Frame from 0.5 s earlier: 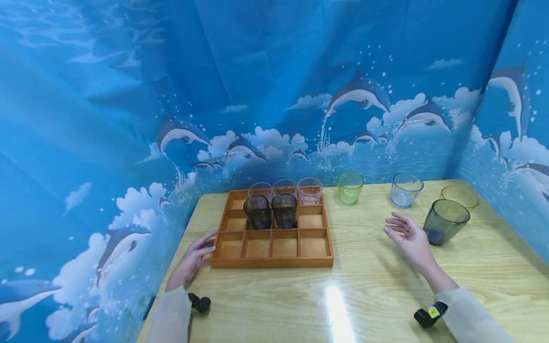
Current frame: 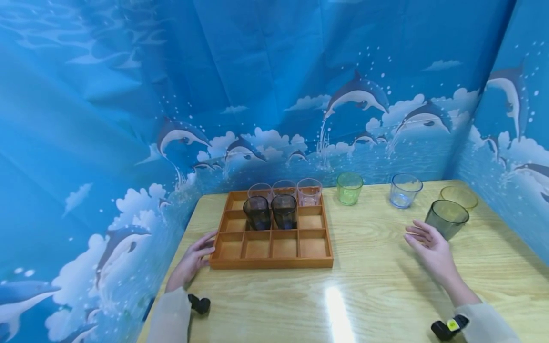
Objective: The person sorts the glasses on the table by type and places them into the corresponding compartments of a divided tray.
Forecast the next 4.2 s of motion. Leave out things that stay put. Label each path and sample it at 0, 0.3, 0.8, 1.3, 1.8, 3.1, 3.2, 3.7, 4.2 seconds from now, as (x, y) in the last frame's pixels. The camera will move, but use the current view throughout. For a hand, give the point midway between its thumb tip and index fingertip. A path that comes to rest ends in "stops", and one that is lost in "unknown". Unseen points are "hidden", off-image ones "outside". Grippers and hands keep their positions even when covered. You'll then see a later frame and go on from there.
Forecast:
dark gray glass: (444, 221) (444, 221) (444, 221) (444, 221) (444, 223) (431, 227) (429, 227) (417, 226) (403, 224)
right hand: (409, 229) (421, 236) (451, 233) (457, 223) (451, 217) (435, 221) (433, 221) (420, 219) (406, 218)

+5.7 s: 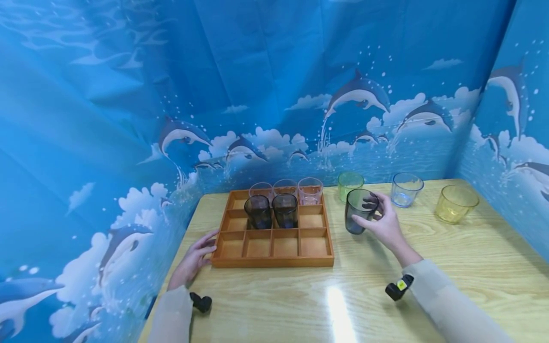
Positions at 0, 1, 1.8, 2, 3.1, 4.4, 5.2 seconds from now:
dark gray glass: (360, 211) (328, 201) (315, 203) (316, 205) (313, 209) stops
right hand: (363, 204) (331, 194) (317, 197) (317, 198) (316, 204) (331, 202) (351, 197)

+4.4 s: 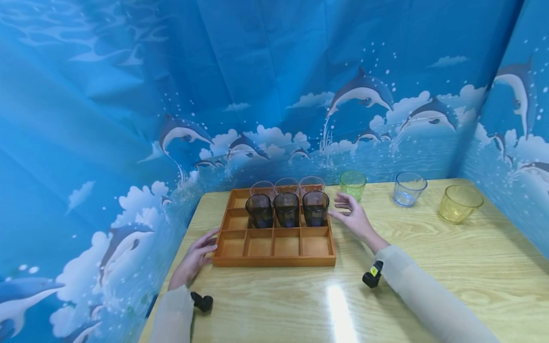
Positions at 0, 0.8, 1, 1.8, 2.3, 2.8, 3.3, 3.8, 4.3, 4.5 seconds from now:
green glass: (353, 186) (353, 186) (353, 186) (353, 186) (353, 187) (352, 187) (354, 192) (354, 200) (354, 206) (353, 209)
right hand: (333, 202) (354, 197) (358, 194) (359, 183) (355, 180) (353, 180) (355, 185) (355, 192) (355, 200) (355, 203)

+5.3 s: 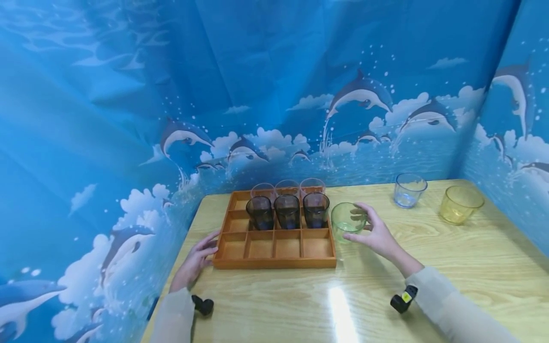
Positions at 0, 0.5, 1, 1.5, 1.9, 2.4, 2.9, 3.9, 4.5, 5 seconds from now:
green glass: (347, 222) (328, 228) (306, 230) (280, 231) (265, 231) (260, 231) (258, 237) (257, 242) stops
right hand: (349, 219) (329, 225) (306, 225) (280, 227) (266, 228) (259, 228) (257, 234) (271, 235) (285, 238) (299, 237)

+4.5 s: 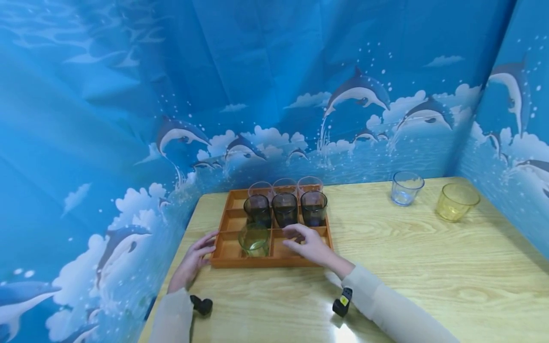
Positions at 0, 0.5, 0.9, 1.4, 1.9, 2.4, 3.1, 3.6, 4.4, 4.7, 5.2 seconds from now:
light blue glass: (407, 188) (407, 188) (407, 188) (407, 188) (407, 188) (407, 188) (407, 189) (407, 189) (398, 196) (394, 199) (383, 202)
right hand: (282, 237) (297, 236) (316, 231) (341, 225) (372, 212) (407, 200) (415, 183) (411, 181) (403, 188) (399, 192) (391, 197)

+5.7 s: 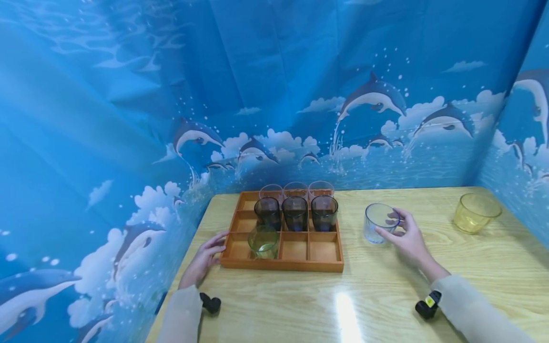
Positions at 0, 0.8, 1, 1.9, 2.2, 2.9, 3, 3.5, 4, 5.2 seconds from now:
light blue glass: (381, 223) (346, 230) (336, 231) (298, 236) (293, 239) stops
right hand: (386, 218) (352, 224) (343, 225) (306, 228) (300, 232) (302, 238) (304, 237) (321, 236) (350, 235) (432, 225)

